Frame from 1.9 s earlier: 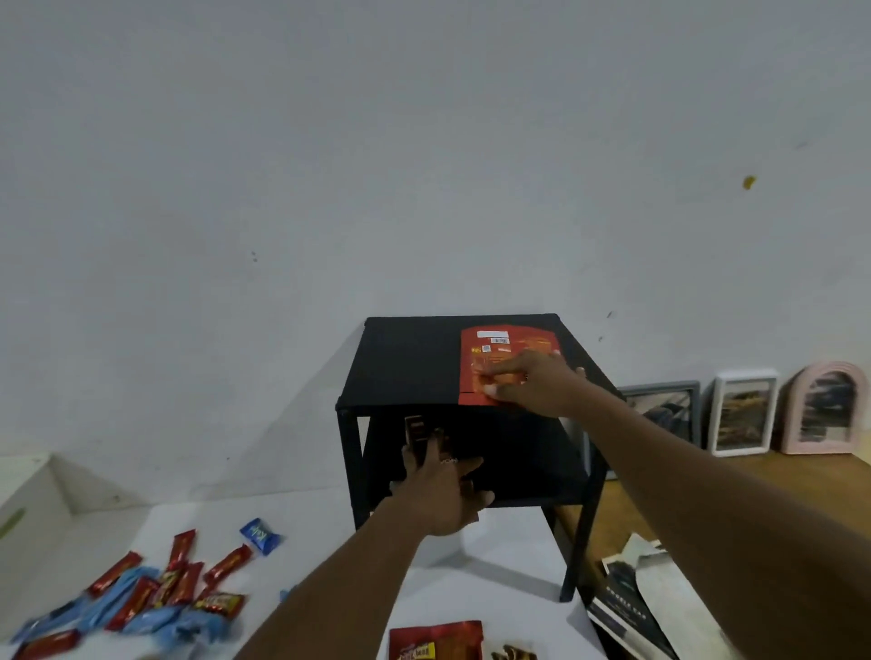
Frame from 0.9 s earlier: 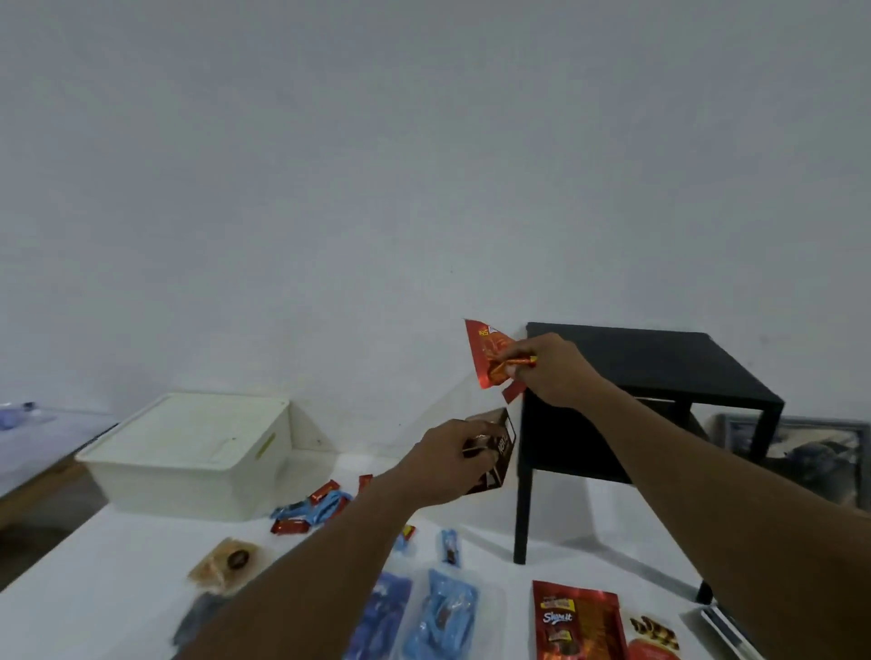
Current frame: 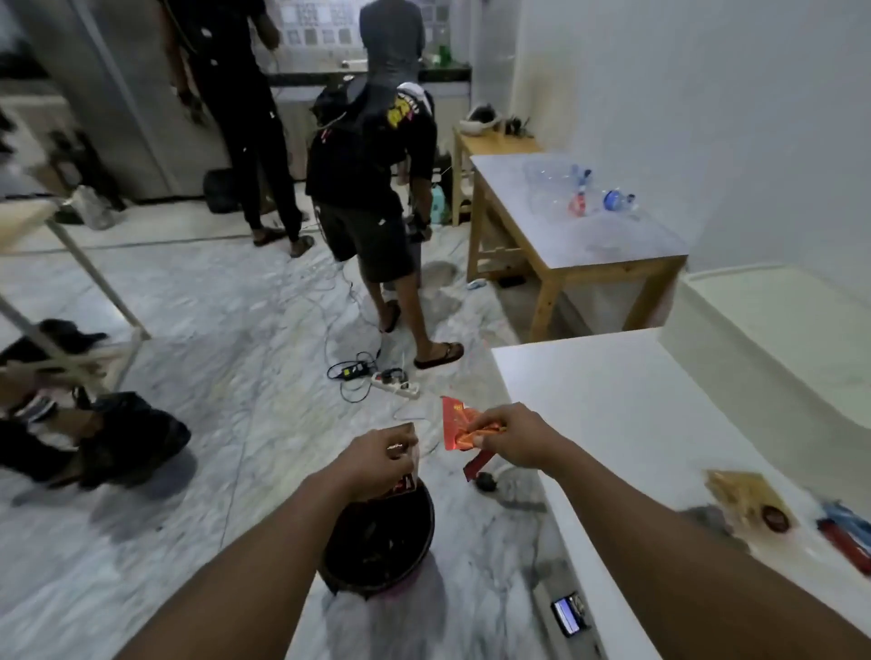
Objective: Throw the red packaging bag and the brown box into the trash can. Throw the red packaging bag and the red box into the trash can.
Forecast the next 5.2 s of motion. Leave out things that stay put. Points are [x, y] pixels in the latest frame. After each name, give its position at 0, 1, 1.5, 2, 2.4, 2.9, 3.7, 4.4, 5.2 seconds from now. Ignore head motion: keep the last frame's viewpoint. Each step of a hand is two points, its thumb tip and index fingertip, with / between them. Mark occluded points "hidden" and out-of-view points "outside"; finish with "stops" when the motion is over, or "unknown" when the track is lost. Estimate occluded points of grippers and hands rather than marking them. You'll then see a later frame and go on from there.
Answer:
red packaging bag: [463, 429] [375, 496] [366, 493] stops
brown snack box: [400, 463] [390, 574] [390, 574] hidden hidden hidden hidden hidden hidden
red packaging bag: outside outside outside outside outside outside outside outside [354, 536]
red and white wafer box: hidden hidden hidden hidden hidden hidden outside outside [421, 523]
left hand: [410, 458]/[419, 438] [364, 514]/[363, 505] [478, 468]/[479, 463] outside outside unknown
right hand: [475, 444]/[468, 436] [393, 507]/[390, 507] [498, 468]/[492, 462] outside unknown

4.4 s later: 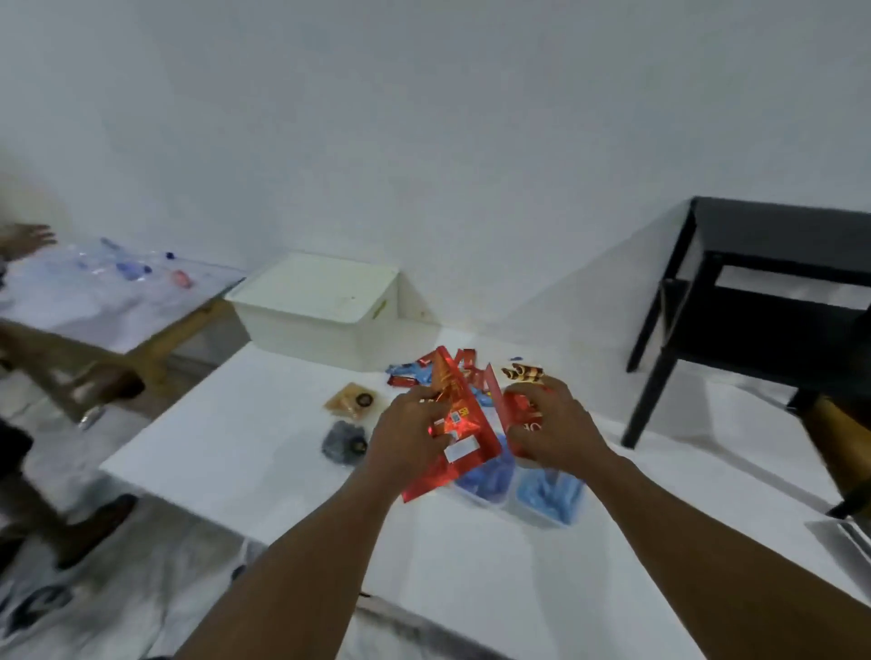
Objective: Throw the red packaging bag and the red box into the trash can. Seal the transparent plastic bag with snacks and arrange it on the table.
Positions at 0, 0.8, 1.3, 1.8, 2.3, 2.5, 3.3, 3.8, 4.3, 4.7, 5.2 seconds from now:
red packaging bag: [449, 425] outside outside outside outside hidden hidden hidden hidden hidden hidden
red and white wafer box: [519, 401] outside outside outside outside hidden hidden hidden hidden hidden hidden
clear bag of orange snacks: [352, 401] [352, 401] [352, 401] [352, 401] [352, 401] [352, 401] [352, 401] [393, 400] [417, 321] [419, 277] [421, 254]
left hand: [458, 438]/[460, 409] outside outside outside [168, 498]/[173, 489] [263, 439]/[265, 428] [385, 396]/[388, 387] [388, 392]/[395, 384] [408, 304]/[404, 305] [421, 230]/[421, 243] [429, 217]/[427, 224]
right hand: [517, 434]/[509, 396] outside outside outside [175, 496]/[182, 489] [276, 441]/[281, 436] [418, 396]/[428, 405] [414, 406]/[414, 407] [424, 314]/[419, 314] [450, 244]/[454, 249] [442, 218]/[444, 227]

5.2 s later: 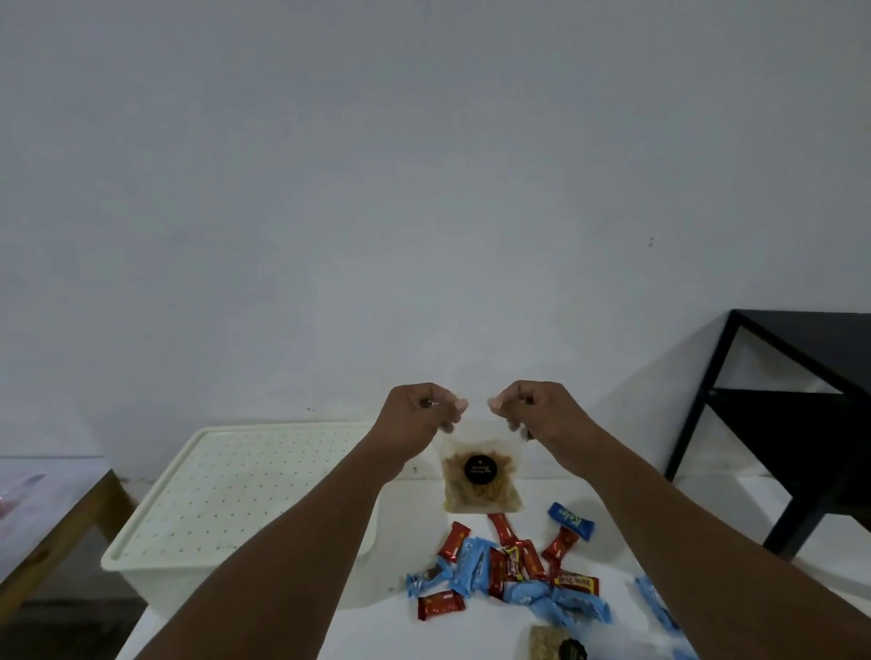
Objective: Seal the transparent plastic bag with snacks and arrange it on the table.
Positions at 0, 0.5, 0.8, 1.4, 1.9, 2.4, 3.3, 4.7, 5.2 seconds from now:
clear bag of orange snacks: [479, 469] [476, 456] [474, 464] [479, 458] [494, 461] [494, 455] [486, 468] [483, 461] [469, 465]
left hand: [467, 401]/[460, 409] [456, 385]/[453, 394] [468, 386]/[459, 396] [478, 387]/[471, 396] [497, 390]/[485, 400] [476, 385]/[467, 400] [482, 401]/[478, 419] [472, 437]/[473, 425] [461, 451]/[460, 439]
right hand: [489, 401]/[495, 414] [498, 381]/[502, 395] [492, 383]/[492, 395] [502, 381]/[507, 397] [509, 379]/[507, 390] [499, 377]/[497, 385] [501, 382]/[511, 381] [515, 423]/[504, 419] [487, 436]/[480, 429]

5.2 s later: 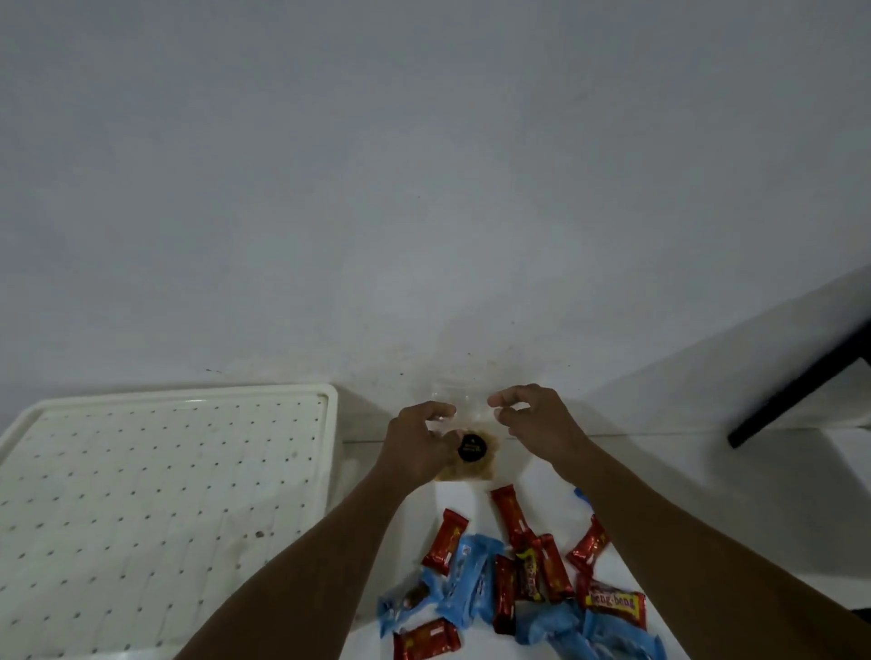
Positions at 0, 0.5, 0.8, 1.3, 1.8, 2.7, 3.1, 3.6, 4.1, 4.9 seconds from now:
clear bag of orange snacks: [468, 446] [472, 447] [466, 476] stops
clear bag of pale yellow snacks: outside outside outside outside outside [650, 639] [611, 623] [594, 647] [571, 650] outside
left hand: [457, 432]/[455, 410] [472, 492]/[467, 462] outside/[560, 645] outside outside/[632, 629] [627, 558]/[610, 541] [598, 525]/[600, 543] [629, 574]/[599, 552] [580, 595]/[560, 591] outside/[548, 659]
right hand: [499, 410]/[488, 403] [530, 456]/[519, 452] [645, 620]/[635, 635] outside outside [763, 577]/[741, 585] [750, 565]/[739, 576] [691, 558]/[673, 578] [675, 551]/[657, 567] [623, 634]/[618, 588]

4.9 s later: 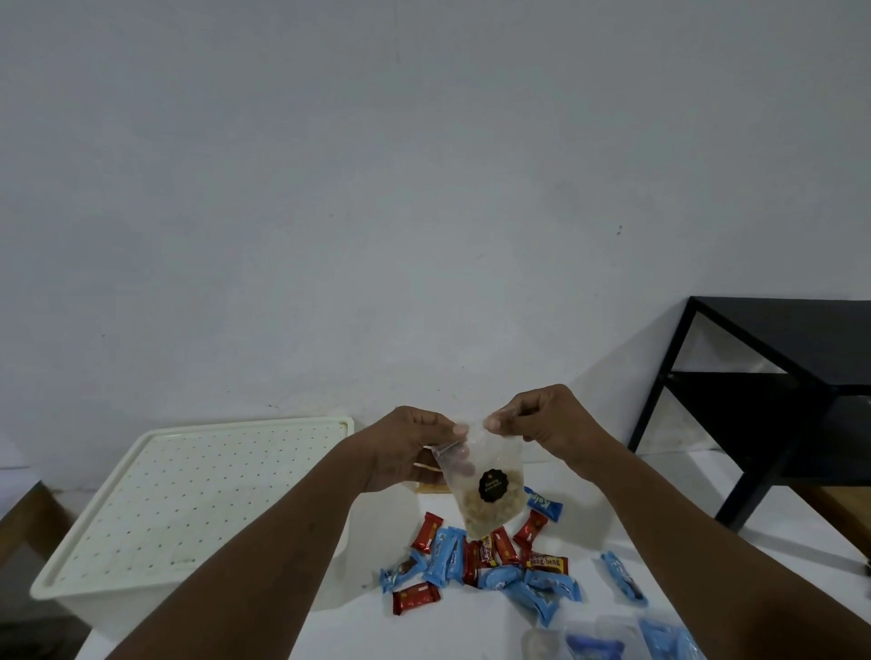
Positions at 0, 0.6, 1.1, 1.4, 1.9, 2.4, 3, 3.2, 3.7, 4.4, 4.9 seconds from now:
clear bag of pale yellow snacks: [487, 484] [487, 486] [477, 488] [489, 469] [502, 460] [505, 456] [498, 456] stops
clear bag of pink-white snacks: outside outside outside outside outside outside outside outside outside [530, 585] [495, 512]
left hand: [468, 428]/[468, 447] [465, 440]/[468, 450] [466, 437]/[467, 450] [460, 429]/[465, 444] [494, 437]/[497, 433] [495, 438]/[500, 434] [485, 452]/[488, 442] [507, 485]/[504, 480] outside/[576, 630] [518, 535]/[511, 536] [475, 466]/[471, 471]
right hand: [489, 424]/[492, 422] [485, 426]/[487, 426] [493, 429]/[485, 412] [514, 418]/[511, 404] [532, 398]/[539, 395] [527, 431]/[519, 426] [526, 452]/[520, 445] [541, 475]/[537, 475] outside [567, 545]/[569, 553] [525, 470]/[531, 480]

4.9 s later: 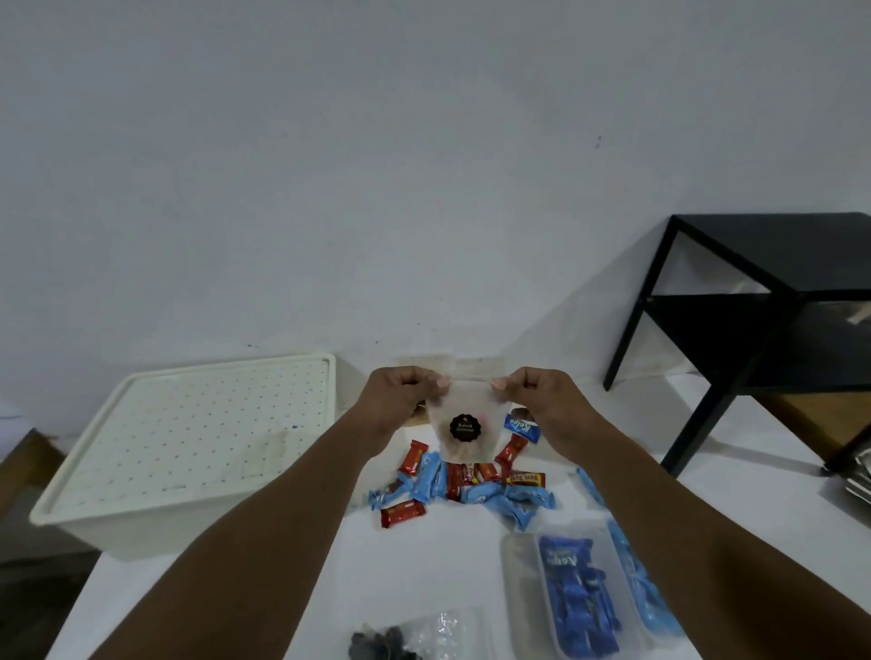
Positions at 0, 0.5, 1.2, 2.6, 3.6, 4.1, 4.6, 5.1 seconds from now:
clear bag of pink-white snacks: [465, 427] [449, 412] [437, 405] [433, 415] [418, 398] [417, 394] [417, 400] [416, 416]
left hand: [445, 384]/[442, 391] [441, 372]/[439, 373] [419, 356]/[421, 366] [435, 373]/[436, 388] [400, 399]/[410, 388] [407, 397]/[413, 387] [410, 415]/[410, 402] [442, 600]/[439, 576]
right hand: [492, 385]/[498, 395] [471, 368]/[469, 374] [448, 357]/[461, 370] [440, 361]/[441, 360] [442, 372]/[446, 364] [438, 390]/[429, 381] [444, 416]/[436, 414] [466, 609]/[476, 606]

